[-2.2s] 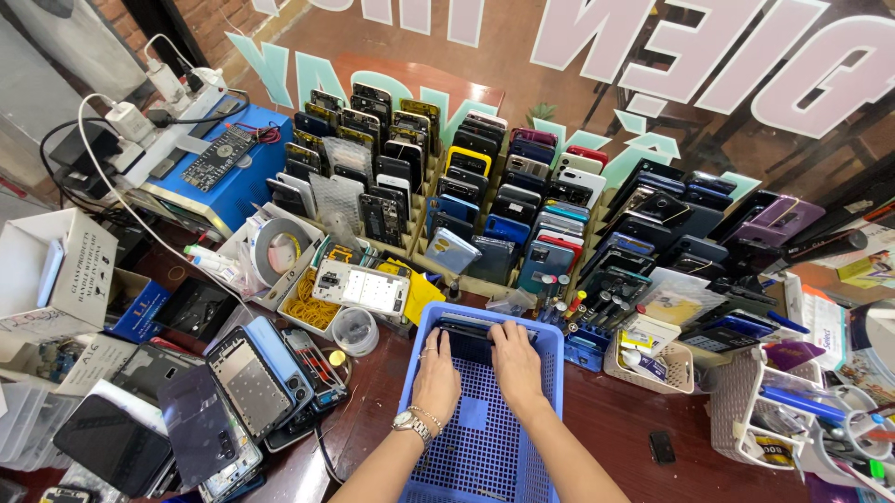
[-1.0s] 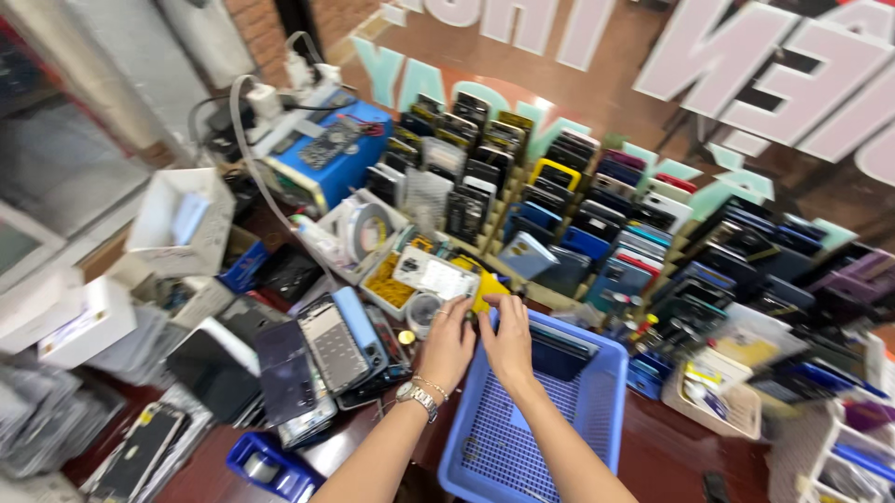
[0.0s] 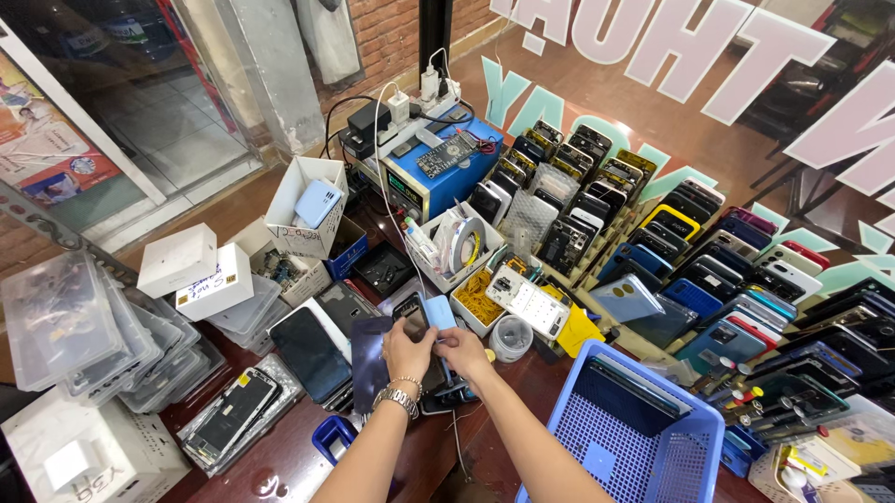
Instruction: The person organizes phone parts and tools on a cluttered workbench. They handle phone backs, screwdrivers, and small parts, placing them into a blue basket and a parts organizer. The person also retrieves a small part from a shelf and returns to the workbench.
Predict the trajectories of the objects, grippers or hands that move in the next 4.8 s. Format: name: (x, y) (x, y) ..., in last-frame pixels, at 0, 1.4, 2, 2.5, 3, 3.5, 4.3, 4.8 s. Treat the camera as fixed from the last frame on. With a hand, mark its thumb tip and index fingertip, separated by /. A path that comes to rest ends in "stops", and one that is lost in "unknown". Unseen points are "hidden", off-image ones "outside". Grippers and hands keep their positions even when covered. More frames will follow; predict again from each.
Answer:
black phone frame with grey plate: (420, 340) (398, 340) (463, 345) (560, 359) (644, 402) (657, 414) (630, 411) (626, 419)
left hand: (434, 330)/(405, 322) (391, 325)/(389, 319) (452, 330)/(456, 321) (534, 351)/(535, 340) (621, 382)/(622, 372) (627, 393)/(631, 386) (592, 379)/(606, 373) (597, 376)/(596, 367)
right hand: (436, 348)/(435, 338) (443, 346)/(446, 327) (476, 310)/(470, 294) (596, 342)/(591, 334) (674, 408)/(677, 396) (684, 431)/(690, 421) (658, 430)/(664, 416) (660, 409)/(667, 397)

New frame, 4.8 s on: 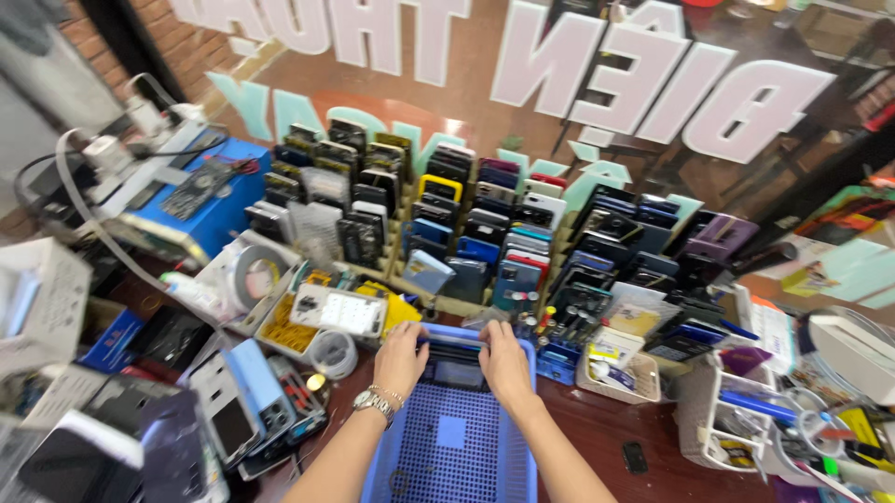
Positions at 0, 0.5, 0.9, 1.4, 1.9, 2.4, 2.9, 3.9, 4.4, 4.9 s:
dark purple phone back cover: (172, 447) (172, 447) (180, 429) (196, 435) (194, 417) (240, 389) (405, 350) (485, 376) (525, 390) (523, 387)
left hand: (426, 345)/(422, 337) (262, 378)/(254, 372) (227, 430)/(167, 415) (219, 425)/(157, 419) (184, 405)/(193, 398) (221, 382)/(224, 379) (368, 353)/(373, 345) (418, 354)/(421, 351) (470, 357)/(471, 347) (461, 364)/(471, 341)
right hand: (484, 349)/(485, 336) (326, 374)/(326, 356) (251, 411)/(250, 394) (249, 425)/(251, 408) (236, 407)/(231, 397) (269, 383)/(267, 375) (424, 345)/(421, 332) (467, 376)/(463, 369) (532, 395)/(539, 380) (533, 398)/(535, 369)

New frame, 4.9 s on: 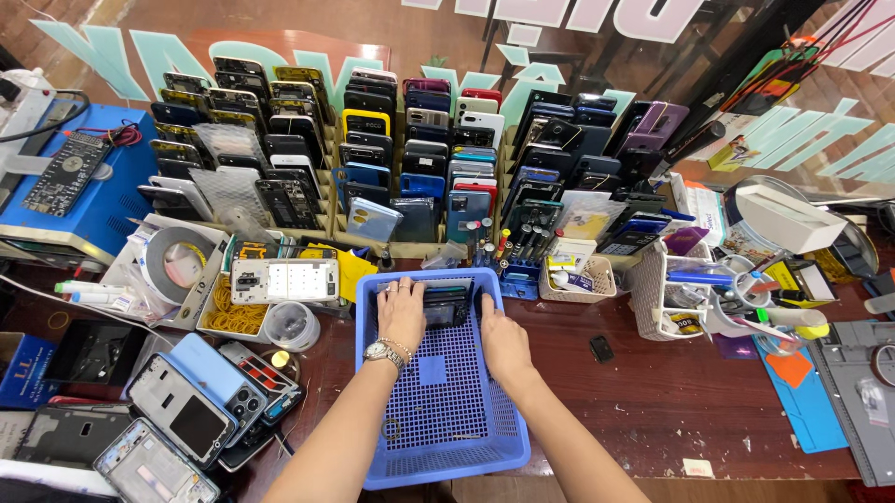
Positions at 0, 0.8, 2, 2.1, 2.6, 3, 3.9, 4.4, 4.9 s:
black phone frame with grey plate: (442, 314) (429, 320) (446, 307) (447, 306) (406, 314) stops
dark purple phone back cover: (480, 319) (476, 353) stops
grey phone back with writing: hidden (411, 297) (494, 279) (495, 281) (489, 309) (476, 301) (475, 306) hidden hidden
stack of dark phone parts: (439, 295) (426, 311) (433, 296) (432, 294) (416, 296) stops
left hand: (416, 311)/(421, 287) (411, 327)/(418, 310) (426, 309)/(436, 283) (431, 314)/(445, 284) (440, 330)/(465, 301) (439, 331)/(462, 304) (453, 342)/(475, 326) (424, 326)/(430, 312) (288, 335)/(291, 329)
right hand: (492, 326)/(489, 298) (444, 304)/(439, 287) (495, 313)/(507, 309) (496, 313)/(508, 308) (504, 335)/(505, 323) (476, 329)/(489, 317) (485, 323)/(487, 316) (440, 307)/(441, 298) (313, 328)/(311, 318)

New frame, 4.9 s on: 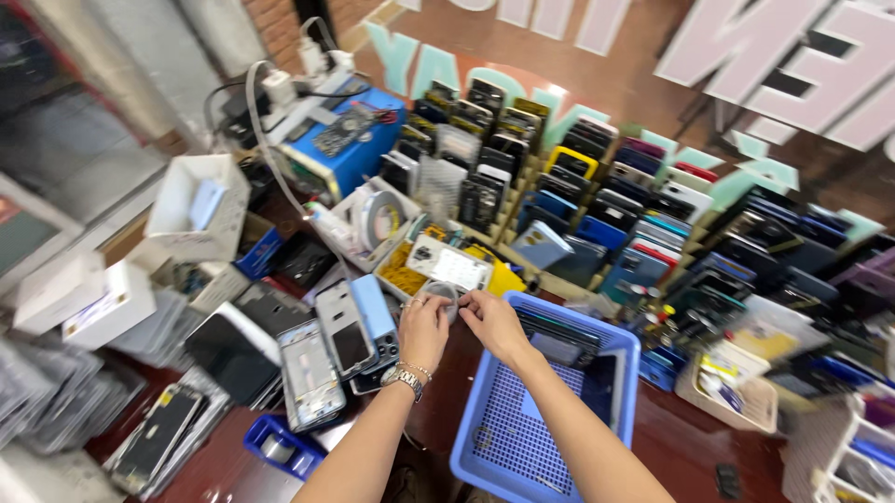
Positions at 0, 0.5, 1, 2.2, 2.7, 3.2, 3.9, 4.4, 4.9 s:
light blue phone back with grey inner frame: (344, 327) (344, 327) (357, 325) (430, 315) (511, 322) (548, 360) (534, 353) (535, 352) (562, 351)
left hand: (442, 308)/(445, 305) (317, 327)/(312, 317) (311, 331)/(304, 319) (414, 302)/(427, 302) (501, 334)/(508, 328) (542, 355)/(544, 344) (516, 332)/(520, 331) (517, 327)/(526, 318) (475, 305)/(475, 299)
right hand: (462, 313)/(463, 304) (372, 328)/(374, 318) (365, 319)/(377, 298) (445, 277)/(448, 255) (555, 293)/(558, 276) (590, 352)/(587, 342) (578, 354)/(577, 346) (581, 356)/(583, 339) (498, 314)/(506, 297)

